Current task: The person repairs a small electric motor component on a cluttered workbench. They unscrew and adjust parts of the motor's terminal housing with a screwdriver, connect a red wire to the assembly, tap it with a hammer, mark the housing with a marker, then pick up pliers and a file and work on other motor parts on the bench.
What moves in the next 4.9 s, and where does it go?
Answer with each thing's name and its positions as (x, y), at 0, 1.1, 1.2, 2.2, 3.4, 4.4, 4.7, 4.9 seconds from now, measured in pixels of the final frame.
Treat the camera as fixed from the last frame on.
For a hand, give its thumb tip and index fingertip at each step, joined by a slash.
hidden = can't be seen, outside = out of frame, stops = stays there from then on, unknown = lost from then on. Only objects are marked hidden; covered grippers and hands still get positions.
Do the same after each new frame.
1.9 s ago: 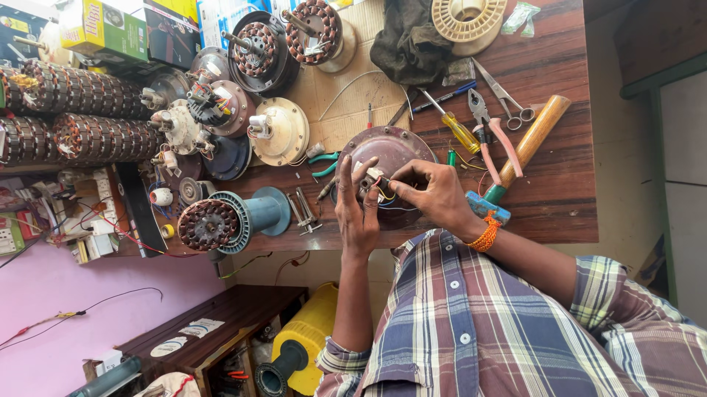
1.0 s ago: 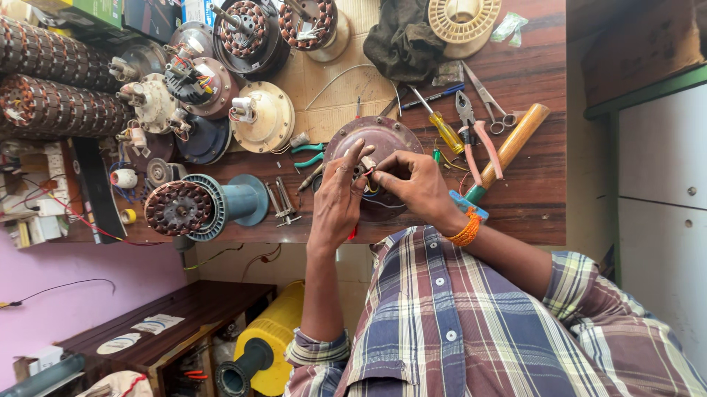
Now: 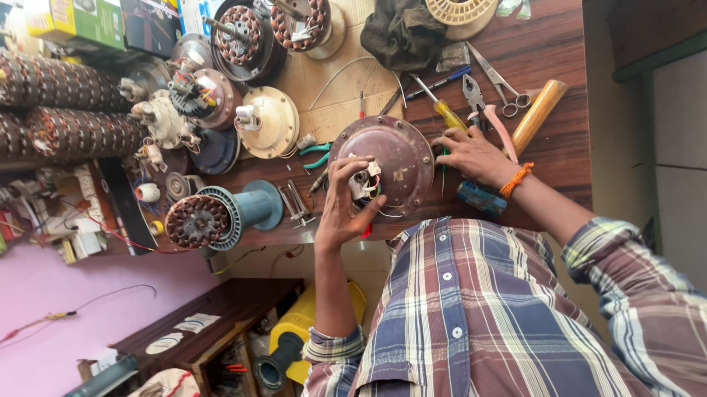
green-handled screwdriver: (444, 161) (425, 179) (426, 178) (416, 176) (423, 175) (423, 157) (423, 147) (427, 146)
left hand: (384, 197)/(362, 160) (377, 208)/(339, 151) (376, 207)/(339, 151) (369, 205)/(341, 151) (378, 202)/(340, 153) (380, 184)/(345, 159) (384, 180)/(341, 161) (384, 178)/(342, 164)
right hand: (457, 165)/(440, 163) (423, 184)/(423, 174) (422, 182)/(422, 172) (415, 174)/(428, 167) (422, 189)/(424, 166) (415, 166)/(421, 142) (416, 154)/(423, 116) (425, 161)/(422, 114)

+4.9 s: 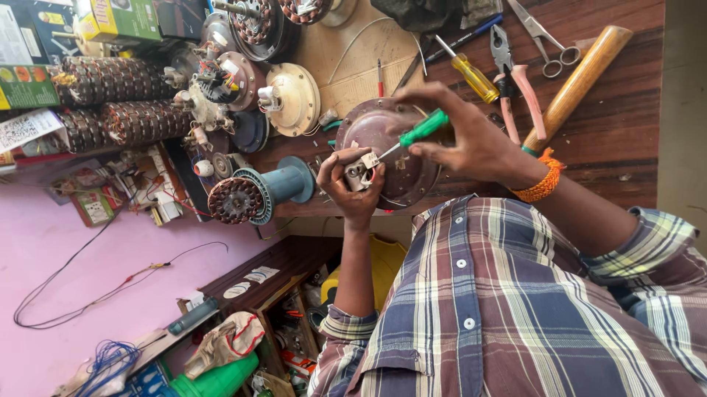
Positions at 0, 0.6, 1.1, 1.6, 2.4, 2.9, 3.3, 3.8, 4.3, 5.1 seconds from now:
maroon ceiling fan motor with wired terminal: (387, 151) (387, 153) (391, 151) (395, 149) (396, 149) (403, 147) stops
green-handled screwdriver: (411, 137) (414, 138) (417, 131) (420, 125) (425, 126) (479, 126) (457, 167) hidden hidden (478, 178)
left hand: (383, 164)/(334, 155) (387, 165)/(344, 163) (400, 167)/(344, 159) (411, 173)/(349, 157) (360, 185)/(340, 148) (384, 190)/(341, 187) (403, 185)/(385, 172) (400, 191)/(389, 188) (413, 196)/(405, 190) (433, 204)/(431, 183)
right hand: (406, 154)/(401, 104) (411, 145)/(417, 110) (417, 140)/(421, 87) (415, 138)/(423, 84) (417, 132)/(430, 82) (463, 136)/(439, 105) (451, 188)/(437, 167) (419, 206)/(422, 191) (470, 166)/(472, 179) (454, 184)/(449, 177)

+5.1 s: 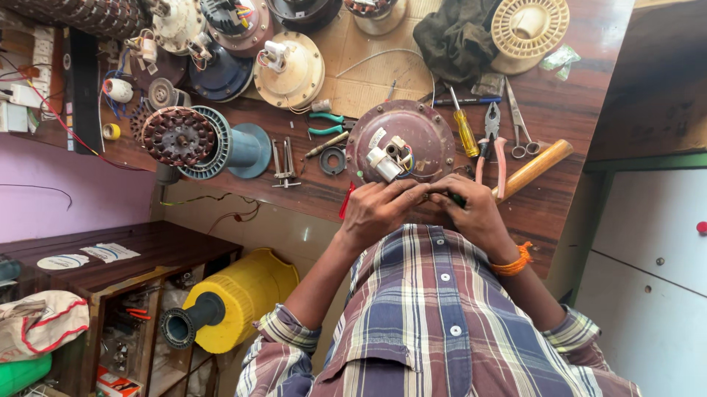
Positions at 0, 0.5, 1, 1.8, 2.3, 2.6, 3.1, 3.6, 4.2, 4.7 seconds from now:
green-handled screwdriver: (455, 198) hidden hidden hidden (459, 195) (470, 190) (459, 196) (465, 214) (472, 235) hidden
left hand: (412, 208)/(424, 187) (417, 211)/(424, 194) (406, 198)/(409, 184) (426, 187)/(424, 173) (412, 201)/(422, 183) (413, 198)/(419, 184) (414, 196)/(422, 176) (421, 192)/(427, 176) (415, 202)/(425, 182) (415, 193)/(424, 173)
right hand: (433, 198)/(431, 190) (462, 178)/(453, 202) (429, 183)/(429, 176) (437, 183)/(438, 174) (436, 189)/(434, 188) (437, 191)/(441, 170) (437, 187)/(441, 189) (437, 192)/(441, 183) (442, 183)/(432, 192) (438, 183)/(437, 178)

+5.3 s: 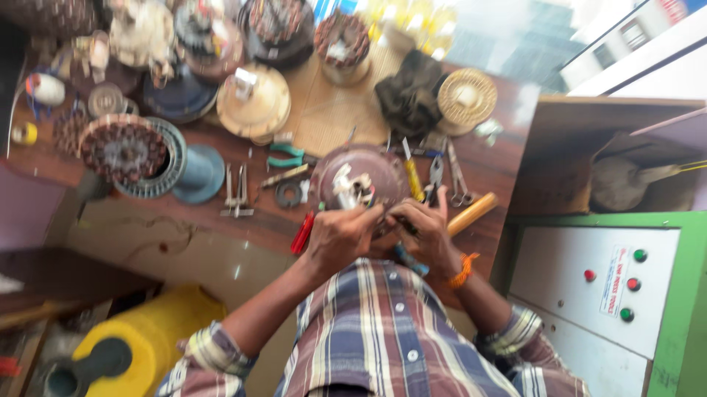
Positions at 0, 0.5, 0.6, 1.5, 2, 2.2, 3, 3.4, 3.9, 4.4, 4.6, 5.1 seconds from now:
maroon ceiling fan motor with wired terminal: (359, 187) (359, 187) (359, 187) (359, 187) (361, 189) (360, 187) (348, 185) (346, 185) stops
green-handled screwdriver: hidden hidden hidden (431, 232) (448, 253) (434, 275) (387, 206) (382, 208) (395, 205) (398, 203) (393, 206) (377, 210)
left hand: (375, 223)/(377, 217) (378, 212)/(382, 200) (378, 210)/(380, 199) (370, 219)/(368, 209) (371, 209)/(367, 162) (370, 211)/(363, 156) (345, 193)/(356, 175) (344, 193)/(354, 175) (341, 193)/(351, 177) stops
right hand: (395, 222)/(395, 216) (395, 212)/(392, 203) (396, 213)/(391, 206) (449, 184)/(428, 192) (465, 216)/(458, 213) (451, 251)/(434, 257) (385, 210)/(387, 206) (383, 212)/(383, 208) (391, 215)/(400, 200) (400, 216)/(406, 203) (392, 212)/(402, 208) (375, 215)/(381, 219)

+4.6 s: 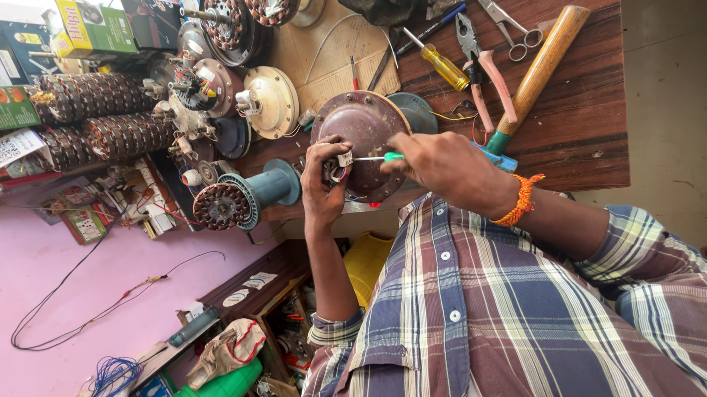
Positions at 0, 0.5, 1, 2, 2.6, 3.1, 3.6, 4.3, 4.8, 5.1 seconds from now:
green-handled screwdriver: (389, 158) (389, 162) (381, 164) (380, 159) (385, 156) (373, 154) (405, 151) (378, 143) (366, 149) (368, 147)
left hand: (351, 164)/(345, 149) (348, 165)/(342, 148) (346, 167)/(339, 149) (348, 168)/(294, 134) (350, 168)/(290, 134) (350, 165)/(293, 138) (357, 169)/(302, 140) (355, 168)/(320, 145) stops
right hand: (388, 166)/(403, 152) (384, 171)/(402, 164) (374, 166)/(395, 167) (379, 170)/(385, 154) (375, 169)/(396, 144) (376, 161)/(382, 136) (388, 160)/(383, 140) (356, 150)/(358, 137) (356, 158)/(362, 147) (356, 157)/(359, 146)

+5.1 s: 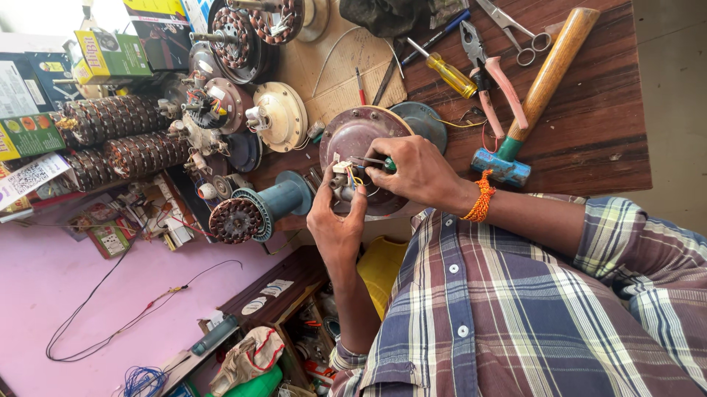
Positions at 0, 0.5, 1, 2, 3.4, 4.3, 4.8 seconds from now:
green-handled screwdriver: (381, 163) (378, 165) (371, 165) (489, 99) (403, 143) stops
left hand: (360, 187)/(331, 163) (361, 189)/(331, 163) (361, 193)/(333, 163) (375, 188)/(348, 159) (368, 187)/(321, 149) stops
right hand: (369, 173)/(372, 162) (366, 174)/(370, 160) (361, 173)/(372, 163) (488, 118)/(499, 59) (395, 141)/(423, 120) (397, 151)/(404, 111) (398, 151)/(402, 109)

